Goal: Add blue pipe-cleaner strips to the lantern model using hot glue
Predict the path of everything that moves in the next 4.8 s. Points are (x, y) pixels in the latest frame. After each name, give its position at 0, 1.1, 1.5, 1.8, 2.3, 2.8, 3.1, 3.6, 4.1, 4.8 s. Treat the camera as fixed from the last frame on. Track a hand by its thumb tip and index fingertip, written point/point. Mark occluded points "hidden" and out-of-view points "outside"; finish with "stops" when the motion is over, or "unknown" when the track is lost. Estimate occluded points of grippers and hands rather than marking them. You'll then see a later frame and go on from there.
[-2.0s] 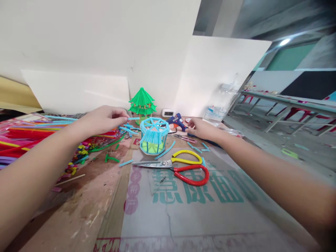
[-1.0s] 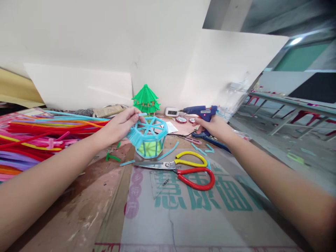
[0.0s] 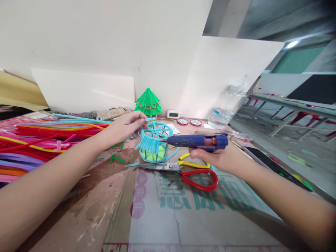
right hand: (186, 151)/(194, 152) (187, 151)/(192, 149) (187, 151)/(189, 146) (186, 150)/(186, 144) (187, 152)/(185, 145) (184, 157)/(187, 152) (187, 154)/(191, 153) (186, 151)/(189, 144) (187, 151)/(190, 147) (185, 155)/(185, 143)

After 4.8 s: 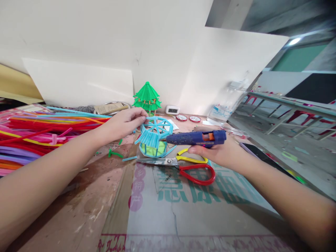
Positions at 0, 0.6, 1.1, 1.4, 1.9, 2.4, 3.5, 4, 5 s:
dark blue hot glue gun: hidden (195, 141) hidden (194, 142) (194, 144) hidden (185, 116) (181, 117) (181, 117)
short blue pipe-cleaner strip: (151, 118) (151, 118) (151, 118) (151, 118) (151, 118) (151, 118) (151, 109) (155, 120) (167, 138)
left hand: (146, 118)/(146, 123) (146, 119)/(146, 123) (146, 119)/(145, 123) (146, 119)/(145, 123) (146, 118)/(145, 123) (146, 119)/(145, 123) (146, 110)/(146, 114) (147, 113)/(151, 118) (161, 132)/(163, 132)
right hand: (183, 150)/(184, 138) (183, 152)/(186, 146) (185, 152)/(190, 146) (185, 153)/(189, 147) (184, 154)/(188, 148) (185, 150)/(185, 140) (182, 123)/(184, 121) (187, 117)/(193, 112) (164, 144)/(174, 156)

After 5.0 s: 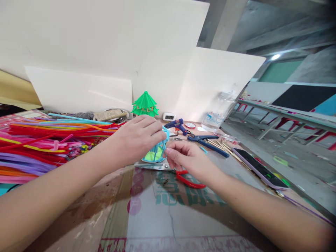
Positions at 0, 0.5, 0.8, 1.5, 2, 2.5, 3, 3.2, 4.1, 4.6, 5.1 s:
blue pipe-cleaner lantern model: (156, 147) (153, 144) (152, 144) (152, 145) (152, 146) (151, 146) (151, 146) (151, 145) (153, 143) (151, 142) (149, 141)
short blue pipe-cleaner strip: (164, 143) (159, 142) (159, 143) (158, 144) (158, 146) (158, 147) (159, 147) (158, 144) hidden hidden hidden
left hand: (159, 139)/(161, 138) (154, 136)/(155, 136) (154, 137)/(157, 137) (154, 138)/(156, 139) (158, 138)/(158, 139) (158, 138)/(157, 139) (158, 137)/(156, 138) (157, 133)/(157, 136) (136, 145)/(137, 135) (141, 150)/(141, 153) (142, 151)/(137, 156)
right hand: (162, 149)/(170, 160) (162, 151)/(167, 160) (161, 150)/(166, 160) (157, 149)/(165, 161) (157, 150)/(163, 162) (157, 154)/(162, 163) (166, 141)/(166, 162) (169, 140)/(173, 146) (167, 141)/(169, 143) (160, 134)/(159, 135) (159, 136)/(158, 136)

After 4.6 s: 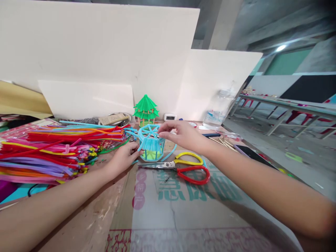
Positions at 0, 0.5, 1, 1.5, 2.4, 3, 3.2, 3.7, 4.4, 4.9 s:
blue pipe-cleaner lantern model: (152, 143) (149, 142) (151, 141) (151, 142) (150, 142) (151, 141) (152, 142) (157, 138) (156, 140) (155, 141)
left hand: (143, 151)/(143, 153) (144, 151)/(139, 156) (144, 151)/(139, 155) (144, 151)/(140, 155) (145, 151)/(140, 156) (143, 149)/(141, 152) (144, 150)/(144, 150) (135, 140)/(137, 133) (157, 138)/(153, 137) (160, 137)/(155, 140)
right hand: (159, 134)/(158, 135) (159, 136)/(158, 136) (164, 127)/(164, 122) (165, 152)/(164, 145) (165, 150)/(162, 150) (168, 144)/(167, 140) (165, 145)/(162, 145) (164, 146)/(164, 151) (163, 150)/(163, 156) (163, 148)/(163, 154)

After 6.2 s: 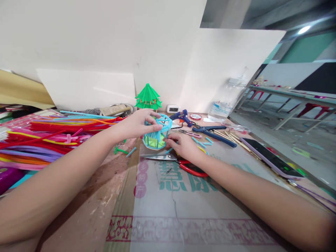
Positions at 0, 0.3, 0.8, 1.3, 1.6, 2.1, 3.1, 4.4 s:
left hand: (162, 128)/(158, 132) (162, 128)/(158, 132) (160, 125)/(157, 129) (159, 121)/(154, 124) (157, 117)/(154, 120) (161, 130)/(159, 123) (159, 125)/(156, 128) (163, 127)/(158, 130)
right hand: (166, 140)/(166, 147) (166, 140)/(166, 146) (179, 121)/(177, 129) (202, 141)/(203, 142) (203, 145)/(201, 144) (201, 135)/(200, 138) (166, 149)/(158, 135) (162, 138)/(164, 143)

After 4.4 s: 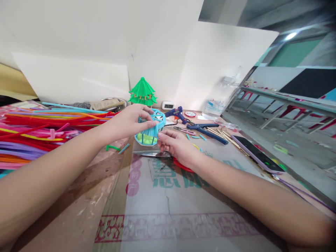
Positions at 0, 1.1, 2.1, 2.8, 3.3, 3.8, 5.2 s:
left hand: (157, 123)/(152, 126) (158, 125)/(154, 128) (157, 124)/(153, 128) (152, 107)/(151, 110) (174, 129)/(170, 132) (129, 92)/(129, 90) (161, 129)/(157, 132)
right hand: (157, 134)/(158, 139) (157, 137)/(157, 142) (159, 132)/(156, 144) (187, 109)/(186, 118) (172, 128)/(163, 136) (174, 122)/(174, 125) (159, 138)/(159, 141)

